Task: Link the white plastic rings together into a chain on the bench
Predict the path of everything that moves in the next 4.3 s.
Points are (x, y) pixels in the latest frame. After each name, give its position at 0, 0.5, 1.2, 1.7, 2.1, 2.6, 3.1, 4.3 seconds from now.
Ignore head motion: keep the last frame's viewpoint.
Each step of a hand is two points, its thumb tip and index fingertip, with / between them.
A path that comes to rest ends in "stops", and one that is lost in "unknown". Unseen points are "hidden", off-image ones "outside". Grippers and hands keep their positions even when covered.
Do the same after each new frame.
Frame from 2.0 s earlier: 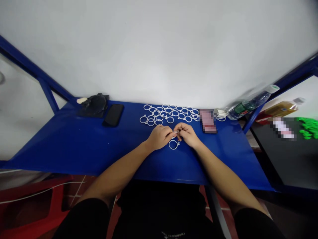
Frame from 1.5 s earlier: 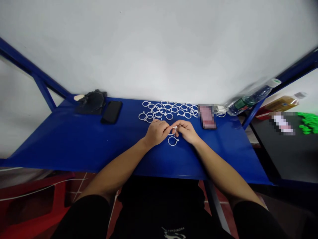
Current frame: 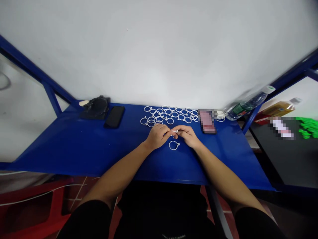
white plastic ring: (174, 132) (174, 135) (169, 147) (164, 151) stops
white plastic ring: (188, 119) (188, 119) (184, 124) (174, 138) (175, 139) (174, 139) (176, 138) (174, 148)
left hand: (174, 131)/(169, 134) (176, 135)/(172, 137) (178, 141)/(176, 141) (176, 135)/(171, 136) (176, 136)/(169, 139) (176, 137)/(170, 140) (177, 139)/(171, 140) (180, 156)/(179, 149)
right hand: (177, 133)/(172, 132) (178, 132)/(173, 134) (181, 126)/(179, 124) (176, 134)/(175, 132) (177, 136)/(175, 135) (176, 137)/(175, 135) (178, 136)/(176, 139) (188, 127)/(183, 119)

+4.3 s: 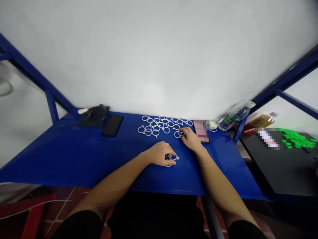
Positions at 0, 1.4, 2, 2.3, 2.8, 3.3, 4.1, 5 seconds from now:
white plastic ring: (182, 133) (170, 144) (171, 152) stops
white plastic ring: (178, 134) (177, 134) (177, 137) (173, 136) (171, 147) (172, 145) (168, 150) (169, 152)
white plastic ring: hidden hidden hidden (188, 123) (188, 123) (188, 123) (184, 129) (167, 142)
left hand: (176, 164)/(175, 158) (171, 142)/(169, 143) (174, 150)/(169, 149) (170, 141)/(171, 134) (171, 144)/(165, 147) (172, 145)/(167, 147) (173, 147)/(169, 147) (168, 138)/(164, 144)
right hand: (183, 136)/(178, 128) (174, 142)/(173, 143) (178, 139)/(173, 135) (173, 138)/(172, 137) (171, 144)/(171, 142) (173, 144)/(172, 145) (182, 131)/(179, 128) (171, 140)/(168, 142)

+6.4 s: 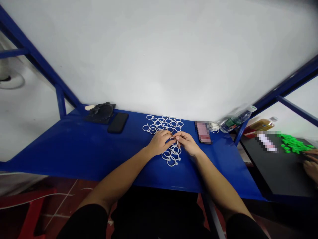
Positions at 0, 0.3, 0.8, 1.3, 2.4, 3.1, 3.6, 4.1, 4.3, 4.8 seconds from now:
white plastic ring: (178, 129) (178, 129) (178, 129) (178, 129) (174, 141) (169, 149) hidden hidden hidden hidden
white plastic ring: (180, 124) (180, 124) (180, 124) (180, 124) (180, 124) (180, 124) (175, 137) (172, 140) (172, 140) (174, 140)
left hand: (175, 141)/(174, 139) (174, 140)/(170, 143) (175, 142)/(171, 145) (175, 143)/(172, 144) (173, 139)/(171, 141) (178, 151)/(177, 149) (173, 142)/(174, 135) (171, 136)/(168, 140) (170, 136)/(170, 140) (172, 138)/(170, 141)
right hand: (175, 137)/(173, 137) (175, 140)/(173, 138) (177, 143)/(174, 142) (180, 136)/(176, 129) (177, 139)/(175, 139) (181, 133)/(176, 127) (175, 140)/(173, 138) (173, 139)/(170, 139) (175, 139)/(170, 138) (177, 139)/(171, 138)

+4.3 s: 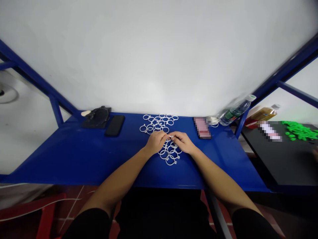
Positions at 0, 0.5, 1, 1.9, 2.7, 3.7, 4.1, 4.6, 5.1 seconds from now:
white plastic ring: (169, 139) (172, 138) (176, 131) (177, 133) (177, 133) (177, 133) (177, 133) hidden hidden
white plastic ring: (150, 130) (150, 130) (156, 131) (166, 133) (170, 138) (178, 127) hidden hidden hidden
white plastic ring: (143, 128) (143, 128) (143, 128) (143, 128) (143, 128) (143, 128) (143, 126) (169, 136) (172, 137)
left hand: (167, 134)/(167, 139) (169, 136)/(168, 140) (166, 133)/(168, 130) (167, 132)/(165, 134) (169, 135)/(171, 134) (162, 129)/(164, 123) (143, 125)/(144, 123) (168, 135)/(169, 136) (171, 137)/(172, 139)
right hand: (172, 137)/(167, 137) (174, 137)/(168, 137) (179, 132)/(173, 130) (168, 143)/(166, 130) (175, 136)/(170, 128) (182, 130)/(177, 127) (177, 133)/(176, 132) (171, 139)/(168, 131) (175, 138)/(169, 136)

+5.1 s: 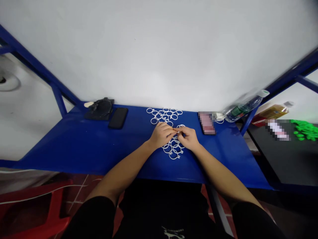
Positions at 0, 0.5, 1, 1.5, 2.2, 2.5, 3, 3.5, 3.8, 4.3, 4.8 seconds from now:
white plastic ring: (154, 121) (153, 119) (152, 118) (174, 132) (178, 132) (181, 129) hidden hidden hidden hidden hidden
white plastic ring: hidden hidden (161, 125) (161, 125) (161, 125) (162, 125) (161, 126) (168, 131) (173, 131) (176, 131) (174, 134)
left hand: (176, 132)/(176, 134) (165, 122)/(166, 122) (154, 119)/(153, 121) (172, 131)/(172, 132) (176, 136)/(174, 137) (166, 125)/(167, 123) (164, 127)/(162, 129) (161, 129)/(160, 130) (171, 131)/(171, 133) stops
right hand: (179, 133)/(173, 130) (181, 132)/(173, 129) (181, 132)/(175, 131) (179, 134)/(171, 128) (182, 133)/(175, 132) (186, 129)/(179, 126) (183, 131)/(176, 129) (181, 131)/(174, 129) (177, 133)/(173, 128) (178, 132)/(174, 129) (178, 134)/(174, 132)

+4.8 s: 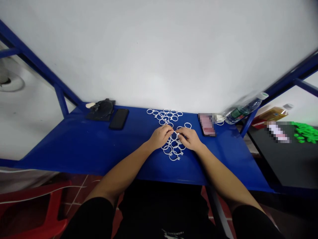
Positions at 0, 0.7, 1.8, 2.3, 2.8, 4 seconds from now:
white plastic ring: (170, 125) (170, 125) (170, 125) (170, 125) (169, 126) (173, 133)
left hand: (172, 131)/(173, 133) (173, 131)/(173, 132) (175, 134)/(172, 134) (175, 134)/(172, 135) (175, 137)/(174, 130) (170, 137)/(173, 138)

